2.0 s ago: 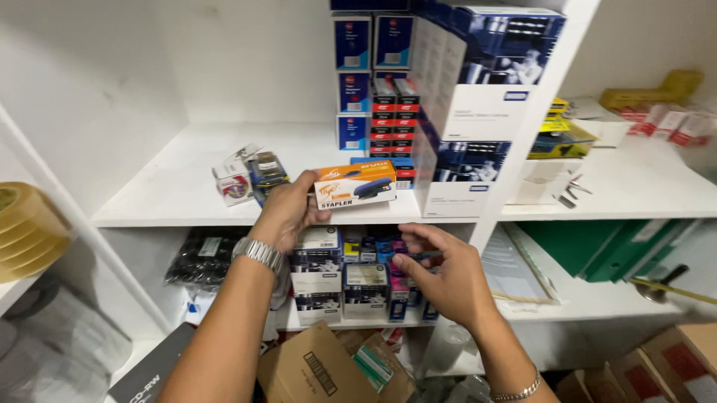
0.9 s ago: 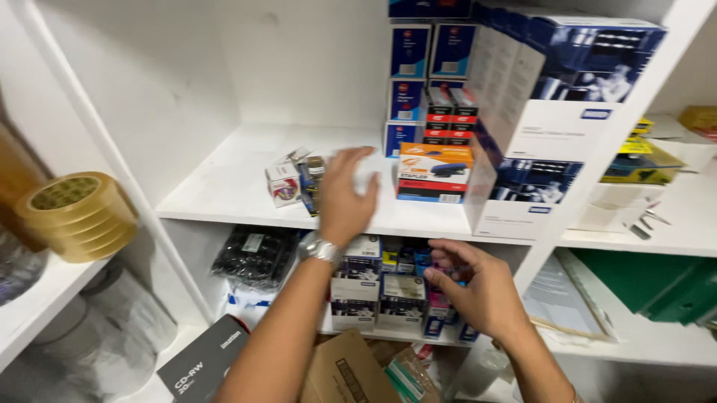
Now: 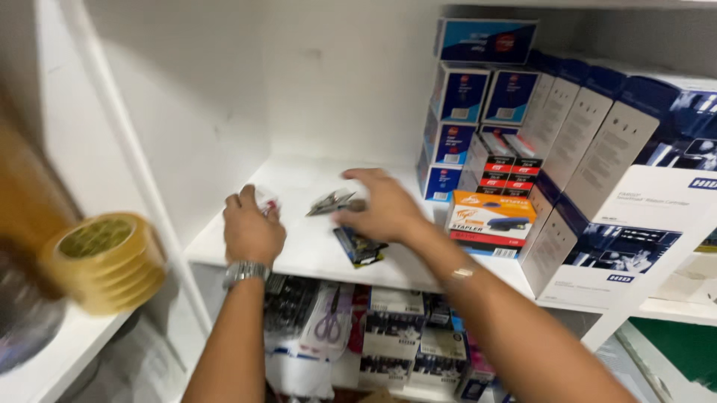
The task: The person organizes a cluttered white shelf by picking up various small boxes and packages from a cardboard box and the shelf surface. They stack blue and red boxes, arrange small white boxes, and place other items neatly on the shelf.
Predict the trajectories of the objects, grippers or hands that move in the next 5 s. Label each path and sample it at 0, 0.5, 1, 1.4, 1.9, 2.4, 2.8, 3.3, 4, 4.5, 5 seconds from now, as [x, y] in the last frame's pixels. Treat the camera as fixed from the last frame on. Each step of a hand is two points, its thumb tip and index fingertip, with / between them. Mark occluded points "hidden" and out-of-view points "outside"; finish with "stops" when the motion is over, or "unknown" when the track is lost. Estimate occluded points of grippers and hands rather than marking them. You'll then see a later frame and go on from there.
small white and red cube box: [267, 205] [265, 208] [258, 207] [268, 209] [270, 209] [274, 210] [275, 215] [286, 218] stops
black and yellow blister pack: [332, 203] [314, 214] [365, 165] [406, 226] [392, 222] [469, 265] [473, 266] [500, 274] stops
black and yellow blister pack with barcode label: [357, 218] [357, 218] [357, 218] [357, 218] [357, 218] [357, 218] [357, 218] [369, 221] [536, 264] [539, 269] [556, 286]
blue blister pack: [358, 240] [358, 240] [358, 240] [358, 240] [358, 240] [358, 240] [358, 240] [358, 240] [358, 240] [358, 240] [369, 225]
left hand: [273, 215]/[253, 191] [279, 218]/[254, 193] [265, 220]/[244, 190] [268, 227]/[250, 185] [280, 221]/[259, 195] [280, 223]/[259, 193] [287, 215]/[246, 181] [387, 231]/[350, 217] [497, 271]/[500, 233] [496, 278]/[495, 235] [383, 229]/[350, 211]
right hand: [336, 219]/[345, 177] [325, 211]/[329, 202] [361, 174]/[372, 157] [400, 237]/[408, 216] [389, 236]/[393, 205] [496, 284]/[479, 265] [507, 294]/[485, 255] outside outside outside outside

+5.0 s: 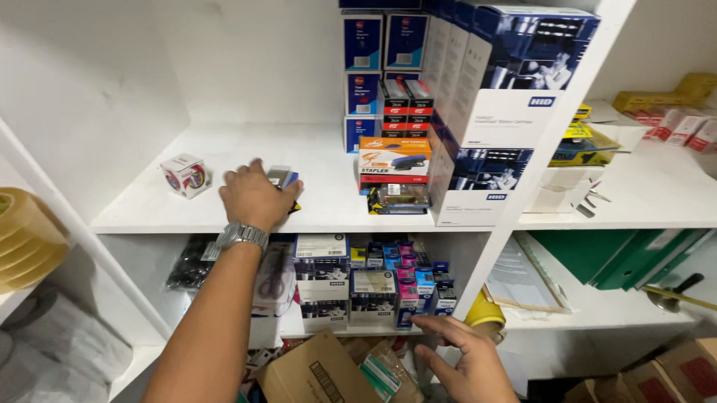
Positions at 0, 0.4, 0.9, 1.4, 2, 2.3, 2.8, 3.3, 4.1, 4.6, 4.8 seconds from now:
blue blister pack: [281, 180] [304, 174] [383, 215] [393, 194] [403, 187] [403, 194] stops
dark blister pack with barcode label: [275, 206] [275, 206] [275, 206] [275, 206] [275, 206] [282, 203] [291, 198] [403, 180] [406, 177] [403, 183] [403, 183]
left hand: [297, 184]/[264, 170] [302, 186]/[293, 162] [376, 219]/[349, 169] [368, 195]/[371, 180] [377, 174]/[377, 174] [317, 198]/[301, 179] [286, 209]/[271, 184] [389, 187]/[398, 167] [387, 191]/[386, 164] [226, 329]/[215, 298] outside
right hand: [418, 348]/[410, 320] [383, 289]/[385, 253] [399, 222]/[398, 209] [407, 220]/[414, 210] [393, 240]/[403, 200] [389, 246]/[397, 203] [383, 270]/[385, 228] [395, 269]/[400, 227] [399, 254]/[406, 215] [354, 387]/[344, 357] outside/[331, 401]

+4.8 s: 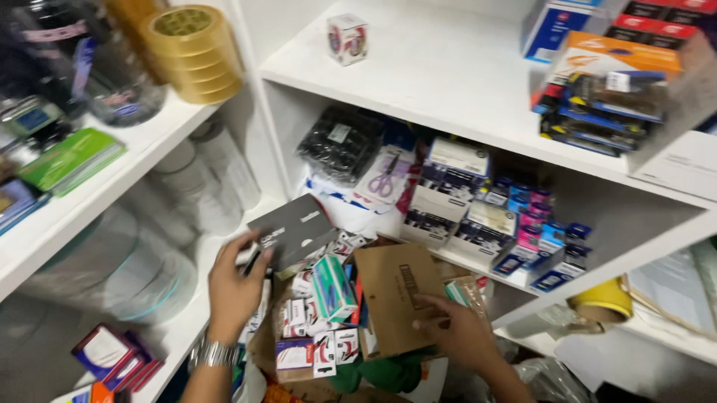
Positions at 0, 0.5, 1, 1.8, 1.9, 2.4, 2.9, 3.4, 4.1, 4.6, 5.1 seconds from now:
thick green and white box: [333, 288] [333, 288] [325, 284] [428, 190] [460, 143] [476, 93] [518, 69] [537, 55] [519, 61] [542, 60] [510, 32]
left hand: [269, 253]/[260, 234] [273, 327]/[264, 301] [294, 354]/[278, 323] [282, 277]/[272, 259] [303, 239]/[292, 216] [464, 120]/[485, 60] [509, 90]/[528, 57] [517, 82]/[553, 46] [510, 53]/[520, 37] [504, 56]/[518, 40] [504, 64]/[491, 36]
right hand: [417, 323]/[416, 297] [355, 332]/[364, 297] [326, 326]/[318, 277] [445, 238]/[443, 171] [469, 192]/[479, 119] [471, 140]/[477, 76] [554, 151]/[550, 162] [554, 144]/[547, 153] stops

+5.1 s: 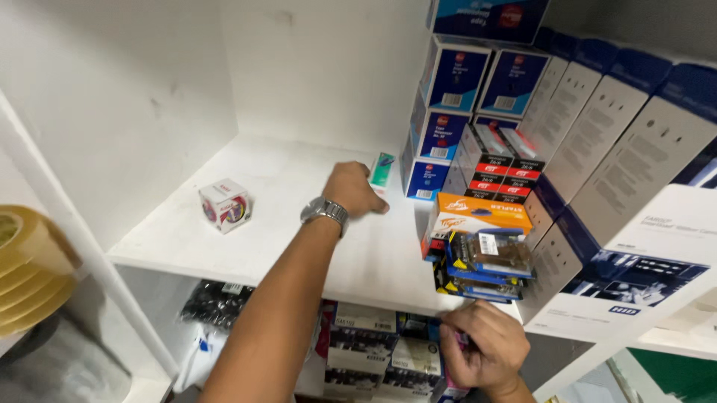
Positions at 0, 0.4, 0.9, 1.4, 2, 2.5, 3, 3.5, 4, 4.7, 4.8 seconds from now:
thick green and white box: [381, 174] [398, 168] [397, 159] stops
small green and white box: outside outside outside outside outside outside outside [301, 263] [312, 207] [297, 225] [292, 224]
small green and white box: outside outside outside outside outside outside outside [354, 235] [363, 228] hidden hidden
small green and white box: outside outside outside outside outside outside outside [342, 247] [342, 244] [337, 253] [337, 253]
left hand: [382, 206]/[365, 179] [398, 187]/[388, 172] [382, 171]/[389, 147] [292, 365]/[293, 322] outside outside outside [285, 277]/[290, 248] [310, 218]/[321, 211] [309, 229]/[301, 215] [303, 227]/[298, 216]
right hand: [443, 321]/[440, 321] [446, 313]/[443, 318] [444, 311]/[440, 312] [435, 312]/[433, 307] outside outside outside/[403, 387] [335, 268]/[352, 205] [367, 240]/[370, 211] [352, 139]/[346, 141] [366, 138]/[364, 140]

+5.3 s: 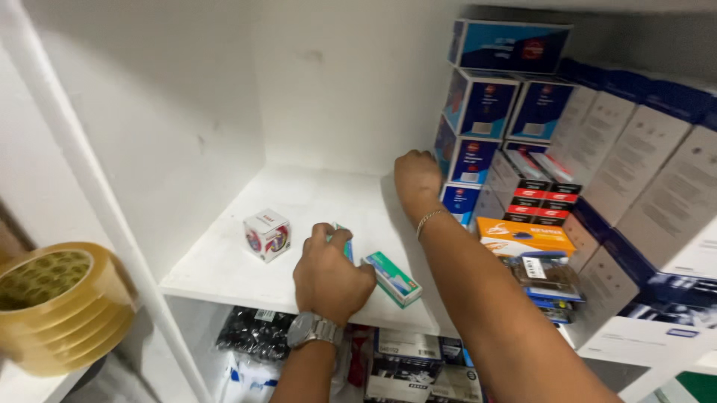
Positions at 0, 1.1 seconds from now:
small green and white box: [346, 247] [364, 255]
small green and white box: [392, 278] [427, 226]
left hand: [361, 263]/[350, 239] [431, 240]/[414, 238]
right hand: [413, 170]/[411, 176] [432, 263]/[439, 238]

